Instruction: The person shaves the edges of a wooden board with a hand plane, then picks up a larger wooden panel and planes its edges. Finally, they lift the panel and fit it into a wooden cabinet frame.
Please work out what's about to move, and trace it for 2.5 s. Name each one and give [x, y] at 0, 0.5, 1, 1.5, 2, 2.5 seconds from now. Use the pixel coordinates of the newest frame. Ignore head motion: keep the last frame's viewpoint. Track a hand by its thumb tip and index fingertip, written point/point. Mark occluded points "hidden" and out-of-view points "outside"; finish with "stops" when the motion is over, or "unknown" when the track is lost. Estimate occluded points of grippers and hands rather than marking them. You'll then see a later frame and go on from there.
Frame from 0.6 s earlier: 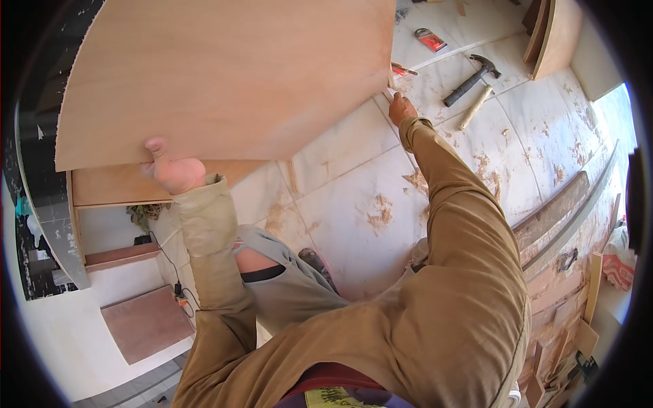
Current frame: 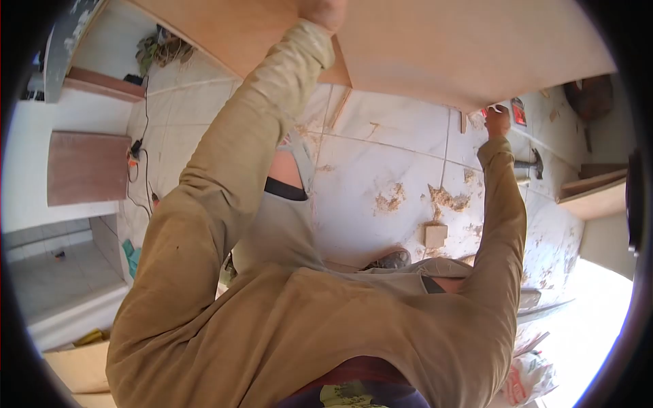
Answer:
large plywood panel: [449, 46] [459, 21] [446, 56] [453, 0] outside hidden
right hand: [490, 107]/[494, 107] [517, 88]/[516, 86] [515, 86]/[516, 85] [518, 82]/[520, 85] [557, 42]/[555, 45] unknown

